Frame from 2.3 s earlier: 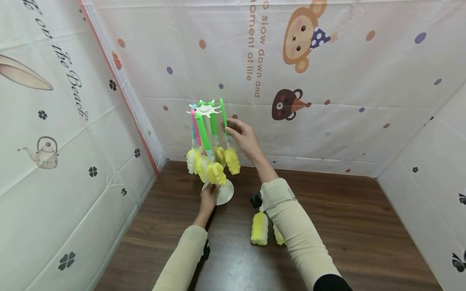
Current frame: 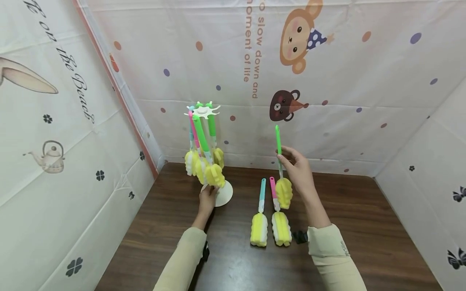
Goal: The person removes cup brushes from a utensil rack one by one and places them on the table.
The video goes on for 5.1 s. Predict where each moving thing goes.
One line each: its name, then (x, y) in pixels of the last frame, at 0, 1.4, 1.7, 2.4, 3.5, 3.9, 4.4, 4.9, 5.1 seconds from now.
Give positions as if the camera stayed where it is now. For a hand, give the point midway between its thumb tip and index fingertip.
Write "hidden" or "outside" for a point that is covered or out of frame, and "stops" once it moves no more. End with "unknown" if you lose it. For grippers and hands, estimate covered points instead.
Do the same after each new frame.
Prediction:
green-handled sponge cup brush: (281, 168) (300, 196) (302, 200) (302, 206) (295, 203) (294, 208) stops
right hand: (281, 151) (300, 176) (301, 180) (301, 185) (294, 186) (292, 192) stops

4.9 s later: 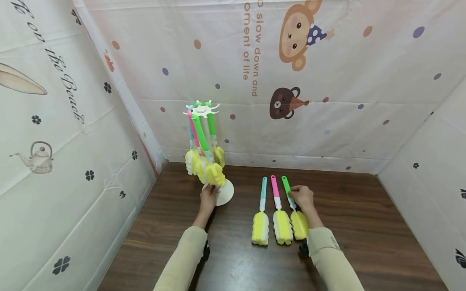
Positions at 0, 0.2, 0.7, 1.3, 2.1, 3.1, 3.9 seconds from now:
right hand: (292, 193) (293, 191) (276, 177) (253, 162) (218, 149) (201, 139) (200, 138)

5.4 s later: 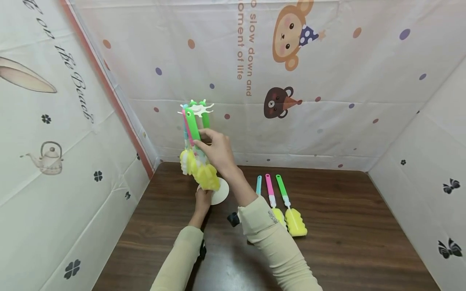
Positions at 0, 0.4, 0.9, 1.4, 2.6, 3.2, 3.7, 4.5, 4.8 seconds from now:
green-handled sponge cup brush: (199, 150) (202, 152) (210, 161) (221, 183) (242, 208) (245, 204) stops
right hand: (193, 138) (197, 140) (206, 148) (217, 168) (241, 189) (245, 184) stops

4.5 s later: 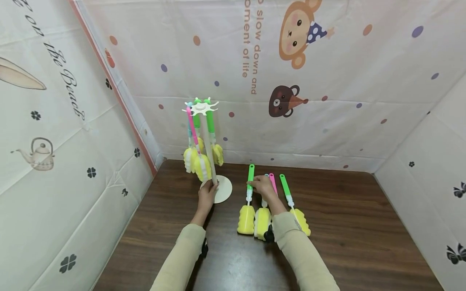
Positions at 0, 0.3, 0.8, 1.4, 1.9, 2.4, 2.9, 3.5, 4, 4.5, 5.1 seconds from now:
left hand: (218, 182) (218, 182) (218, 183) (218, 183) (218, 184) (218, 184) (208, 187) (193, 189) (188, 188) (188, 176) (191, 165)
right hand: (250, 184) (251, 185) (252, 186) (254, 186) (254, 187) (252, 186) (239, 183) (221, 181) (213, 182) (212, 181) (212, 185)

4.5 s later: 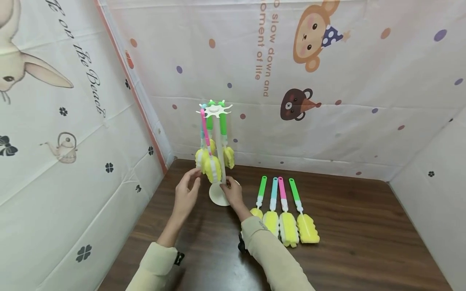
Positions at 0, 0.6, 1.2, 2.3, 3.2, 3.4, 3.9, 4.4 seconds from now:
pink-handled sponge cup brush: (208, 146) (208, 146) (208, 146) (209, 147) (209, 146) (207, 146) (203, 150) (208, 158)
left hand: (199, 175) (203, 164) (202, 152) (209, 132) (208, 131) (205, 131) (200, 134) (206, 143)

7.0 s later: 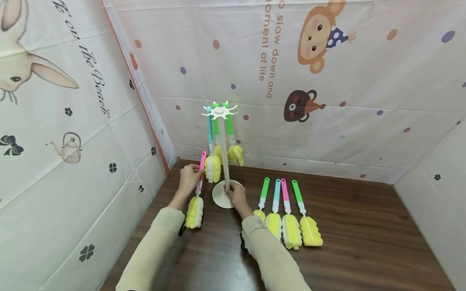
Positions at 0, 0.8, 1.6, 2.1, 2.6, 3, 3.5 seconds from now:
pink-handled sponge cup brush: (199, 189) (203, 195) stops
left hand: (203, 170) (206, 181) (209, 182) (207, 183) (202, 165) (202, 146) (207, 132)

